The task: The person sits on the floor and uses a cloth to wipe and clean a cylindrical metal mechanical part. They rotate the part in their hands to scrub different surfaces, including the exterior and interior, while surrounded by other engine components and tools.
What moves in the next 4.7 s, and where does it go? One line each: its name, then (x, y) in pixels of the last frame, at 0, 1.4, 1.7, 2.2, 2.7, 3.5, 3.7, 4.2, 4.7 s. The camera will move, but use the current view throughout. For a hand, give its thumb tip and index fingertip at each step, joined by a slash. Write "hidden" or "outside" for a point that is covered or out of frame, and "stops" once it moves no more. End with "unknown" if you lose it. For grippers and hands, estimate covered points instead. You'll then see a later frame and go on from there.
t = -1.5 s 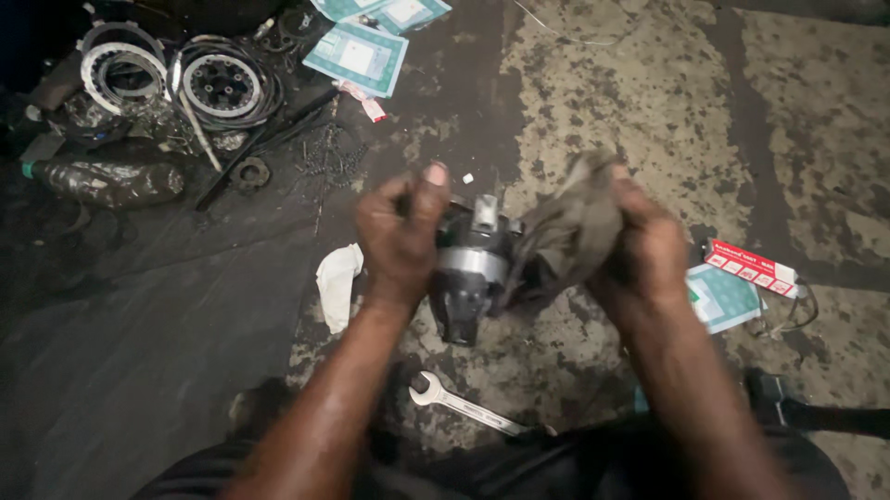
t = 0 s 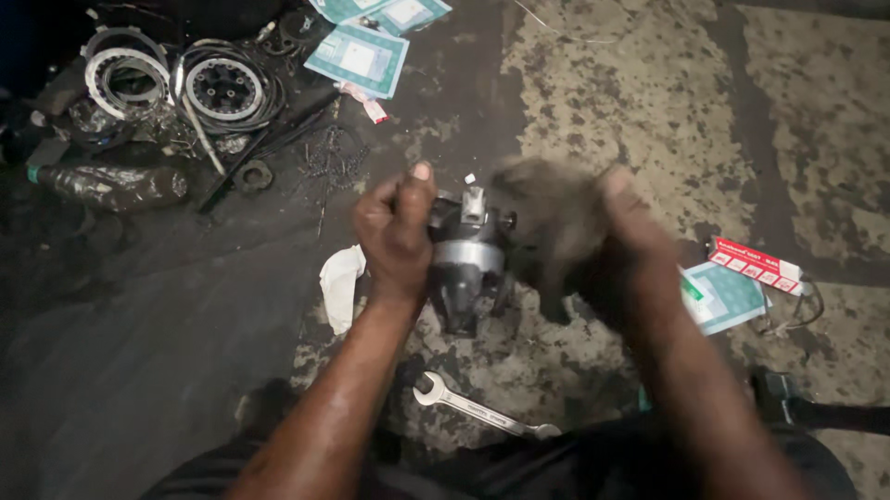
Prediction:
black cylindrical metal part with silver band: (467, 258) (460, 259) (473, 285) (458, 285) (482, 289) (506, 240) (445, 200) (430, 198) (469, 245)
dirty grey-brown cloth: (553, 233) (565, 304) (524, 278) (523, 286) (575, 239) (637, 215) (509, 225) (495, 240) (510, 255)
left hand: (418, 170)/(429, 210) (386, 165)/(419, 176) (406, 185)/(445, 201) (419, 167)/(434, 192) (424, 195)/(454, 216) (457, 176)/(483, 167) (386, 172)/(434, 172) (366, 167)/(441, 179) (435, 188)/(472, 196)
right hand: (593, 192)/(542, 169) (640, 260)/(637, 200) (516, 269)/(516, 240) (532, 270)/(509, 269) (618, 188)/(560, 195) (644, 190)/(625, 162) (429, 328)/(488, 205) (414, 371)/(467, 222) (507, 239)/(502, 169)

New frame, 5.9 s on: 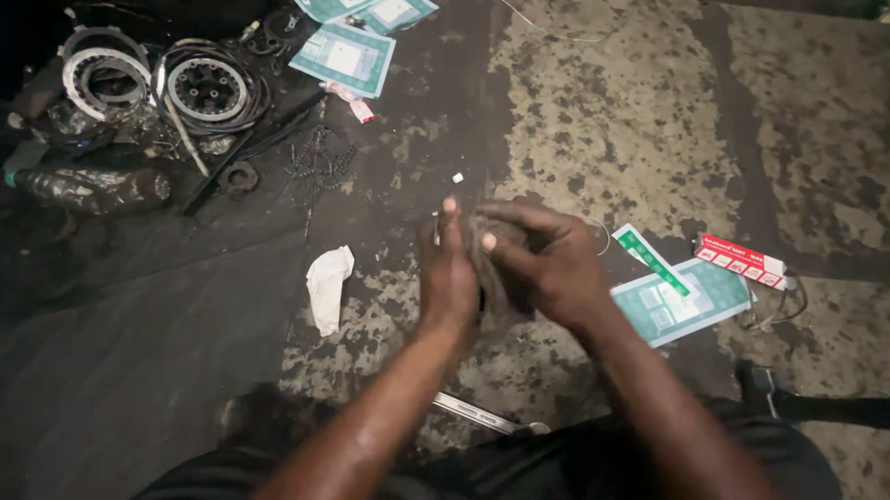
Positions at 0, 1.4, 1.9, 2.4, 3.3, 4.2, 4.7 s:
black cylindrical metal part with silver band: (477, 278) (506, 271) (519, 288) (477, 265) (482, 268) (458, 243) (452, 232)
dirty grey-brown cloth: (498, 271) (622, 210) (548, 243) (506, 204) (533, 237) (632, 216) (533, 236)
left hand: (442, 204)/(464, 212) (444, 193)/(517, 189) (481, 215)/(521, 210) (427, 193)/(515, 196) (443, 189)/(517, 220) (411, 182)/(479, 181) (401, 176)/(469, 191)
right hand: (486, 242)/(478, 210) (655, 156)/(608, 140) (580, 185)/(552, 190) (536, 224)/(513, 171) (555, 236)/(529, 223) (611, 202)/(632, 134) (545, 219)/(534, 185)

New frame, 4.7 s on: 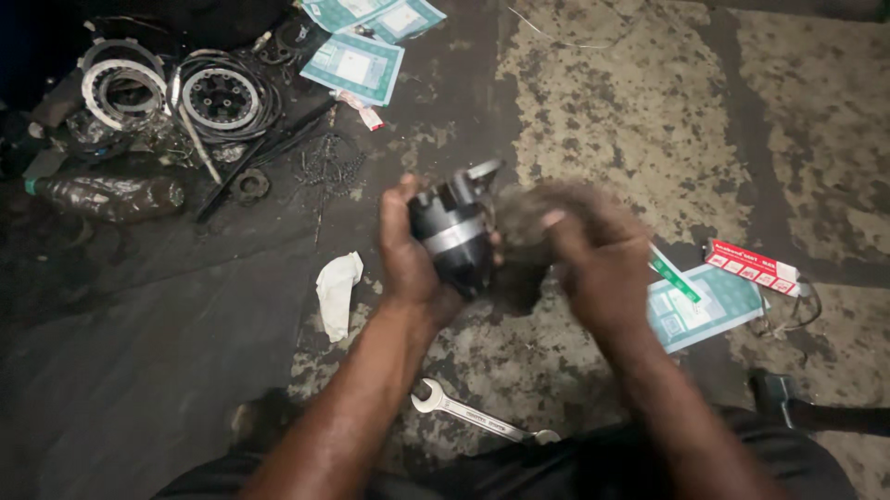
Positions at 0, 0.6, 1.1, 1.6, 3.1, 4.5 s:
black cylindrical metal part with silver band: (455, 233) (459, 242) (459, 261) (446, 229) (474, 239) (506, 239)
dirty grey-brown cloth: (535, 236) (549, 215) (491, 186) (559, 219) (504, 292) (517, 293)
left hand: (403, 178)/(471, 192) (395, 192)/(477, 201) (400, 201)/(490, 183) (379, 200)/(441, 185) (416, 207)/(452, 178) (495, 224)/(507, 190)
right hand: (548, 220)/(536, 185) (588, 190)/(577, 154) (524, 214)/(512, 170) (603, 196)/(608, 125) (506, 217)/(499, 219) (541, 201)/(506, 211)

